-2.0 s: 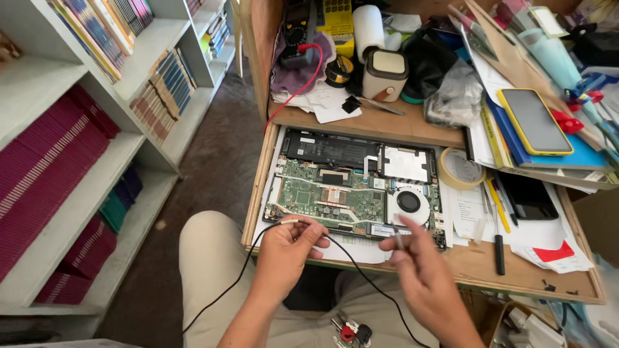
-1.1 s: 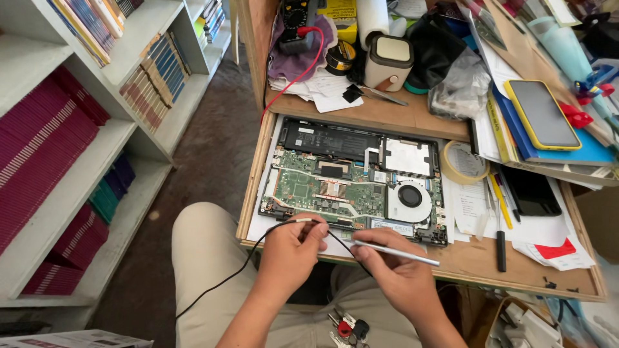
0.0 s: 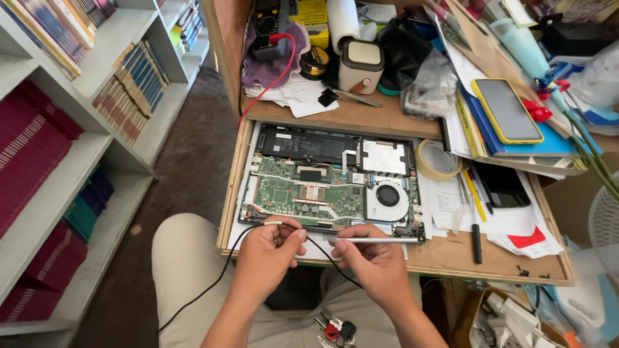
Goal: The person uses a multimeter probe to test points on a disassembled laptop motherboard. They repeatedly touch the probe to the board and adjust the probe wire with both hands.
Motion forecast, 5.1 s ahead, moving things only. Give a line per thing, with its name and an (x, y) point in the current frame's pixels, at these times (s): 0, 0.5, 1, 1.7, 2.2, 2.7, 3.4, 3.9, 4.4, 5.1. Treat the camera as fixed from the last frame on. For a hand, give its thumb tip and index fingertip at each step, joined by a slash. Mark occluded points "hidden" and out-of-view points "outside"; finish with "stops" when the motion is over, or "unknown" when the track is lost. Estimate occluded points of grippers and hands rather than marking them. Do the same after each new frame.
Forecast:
thin black cable with white sleeve: (309, 239) (309, 240) (300, 238) (238, 239) (245, 239) stops
silver pen-shaped craft knife: (372, 240) (375, 253) (351, 283) (293, 273) (315, 249) (287, 258) (280, 252) (279, 249) (277, 252) (276, 254)
left hand: (304, 233)/(302, 232) (303, 232)/(301, 233) (293, 234)/(292, 232) (232, 233)/(232, 235) (240, 233)/(239, 230) stops
right hand: (339, 244)/(339, 238) (335, 247)/(335, 241) (317, 256)/(317, 251) (274, 253)/(267, 248) (279, 245)/(276, 240) (257, 253)/(257, 250) (253, 250)/(253, 244) (253, 248)/(251, 242) (251, 250)/(250, 244) (249, 251)/(248, 245)

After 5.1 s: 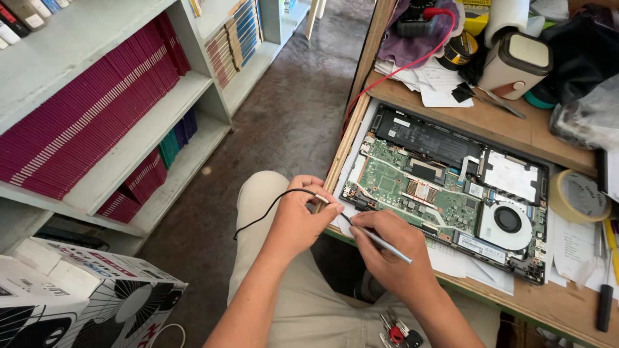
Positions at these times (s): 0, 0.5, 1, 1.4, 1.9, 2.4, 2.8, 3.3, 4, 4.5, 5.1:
silver pen-shaped craft knife: (381, 242) (383, 243) (385, 245) (385, 247) (386, 249) (387, 249) (389, 252) (389, 253) (390, 256) (393, 258) (400, 260)
right hand: (353, 229)/(354, 223) (355, 231)/(355, 224) (357, 231)/(357, 226) (358, 233)/(358, 228) (359, 234)/(359, 229) (360, 235)/(359, 231) (361, 236)/(361, 232) (362, 238)/(362, 233) (362, 239)/(364, 237) (365, 241)/(366, 240) (370, 241)/(372, 244)

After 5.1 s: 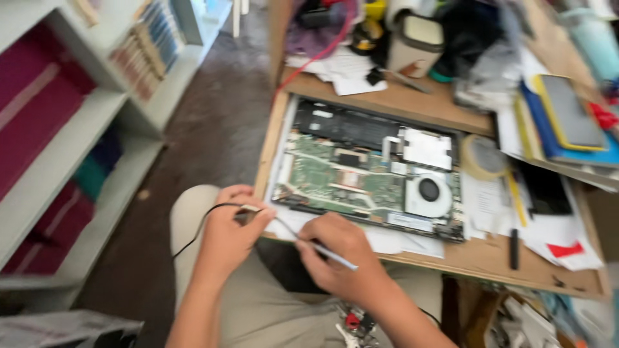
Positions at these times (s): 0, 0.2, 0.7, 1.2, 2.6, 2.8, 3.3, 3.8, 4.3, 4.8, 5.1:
thin black cable with white sleeve: (279, 219) (281, 220) (274, 219) (338, 273) (399, 286) (398, 287) (392, 289) (389, 286) (388, 284) (391, 291) (392, 296)
silver pen-shaped craft knife: (329, 254) (331, 253) (505, 238) (511, 233) stops
left hand: (269, 212)/(267, 208) (269, 213)/(264, 209) (262, 213)/(257, 207) (327, 257)/(324, 263) (408, 294)/(401, 310) (401, 293)/(393, 310) (387, 295)/(387, 305) (392, 296)/(390, 306) (392, 295)/(390, 305) (391, 300)/(392, 308) (389, 303)/(392, 311)
right hand: (299, 242)/(302, 244) (303, 240)/(307, 243) (484, 219)/(498, 195) (502, 225)/(480, 198) (398, 301)/(398, 311) (399, 304)/(397, 314) (393, 301)/(395, 315) (393, 301)/(402, 312) (391, 301)/(399, 309) (394, 305)/(402, 317) (393, 309)/(405, 322)

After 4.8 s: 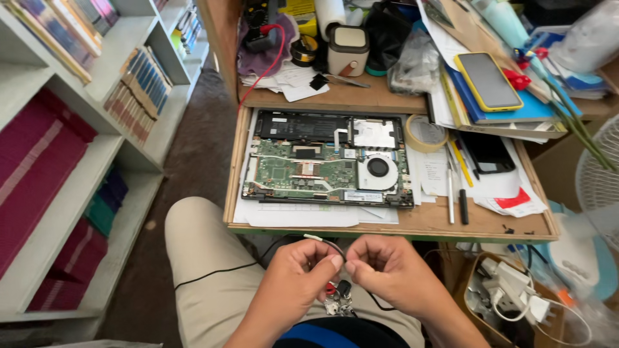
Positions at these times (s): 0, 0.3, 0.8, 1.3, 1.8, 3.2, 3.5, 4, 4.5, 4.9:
thin black cable with white sleeve: (341, 252) (342, 256) (339, 251) (338, 240) (340, 244) (344, 251) (341, 255) (341, 256) (343, 259) (341, 251)
left hand: (340, 259)/(343, 266) (340, 262)/(343, 268) (327, 241)/(332, 241) (324, 230)/(324, 243) (326, 229)/(333, 240) (347, 244)/(339, 250) (342, 247)/(341, 252) (341, 243)/(340, 252) (342, 241)/(341, 250) (340, 234)/(338, 247)
right hand: (346, 265)/(354, 273) (344, 267)/(355, 275) (352, 260)/(343, 269) (354, 248)/(354, 247) (353, 245)/(345, 257) (342, 252)/(346, 268) (339, 255)/(341, 271) (345, 257)/(339, 263) (345, 257)/(340, 264) (343, 253)/(344, 268)

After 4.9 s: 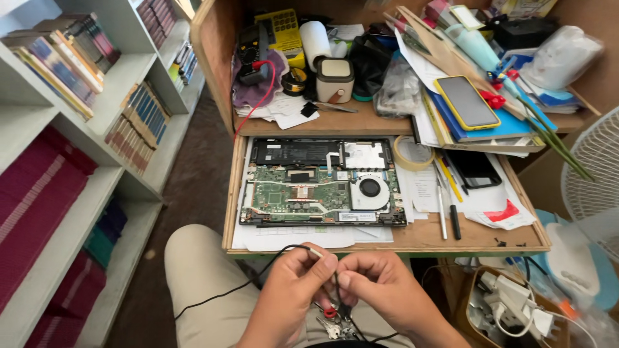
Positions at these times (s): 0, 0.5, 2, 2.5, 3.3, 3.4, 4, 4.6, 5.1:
thin black cable with white sleeve: (336, 275) (331, 269) (328, 258) (328, 257) (319, 147) (310, 144) (295, 148) (293, 148) (293, 173)
left hand: (334, 258)/(333, 270) (326, 250)/(325, 265) (331, 258)/(332, 261) (328, 267)/(334, 270) (313, 122)/(313, 155) (303, 119)/(304, 151) (291, 120)/(287, 146) (286, 133)/(288, 152) (285, 150)/(289, 156)
right hand: (338, 276)/(339, 291) (337, 285)/(333, 283) (339, 266)/(339, 268) (337, 280)/(329, 283) (323, 158)/(311, 162) (314, 153)/(304, 160) (299, 150)/(298, 165) (301, 155)/(296, 166) (297, 176)/(297, 186)

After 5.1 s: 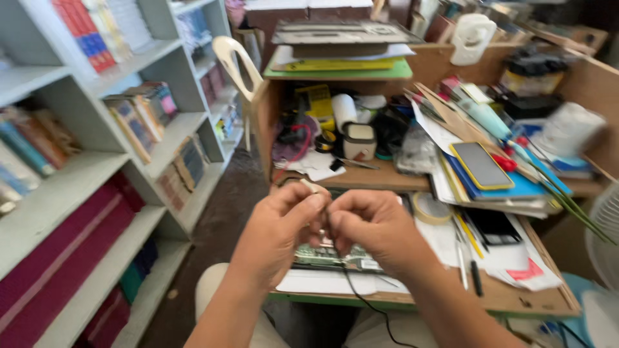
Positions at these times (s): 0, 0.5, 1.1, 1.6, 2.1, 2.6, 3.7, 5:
thin black cable with white sleeve: (328, 217) (297, 272) (267, 270) (281, 272) (275, 273) (274, 275) stops
silver pen-shaped craft knife: (461, 261) hidden hidden (472, 256) (435, 261) (314, 278) (295, 283) (297, 291)
left hand: (323, 200)/(326, 204) (282, 256)/(282, 261) (256, 257)/(256, 263) (273, 260)/(270, 264) (270, 264)/(263, 273) (267, 269)/(264, 271) (266, 270)/(265, 270) (270, 273)/(266, 270)
right hand: (331, 220)/(330, 228) (447, 255)/(445, 247) (469, 263)/(471, 249) (474, 268)/(476, 256) (417, 271)/(411, 234) (299, 286)/(297, 278) (285, 280)/(281, 279) (285, 288)/(283, 285)

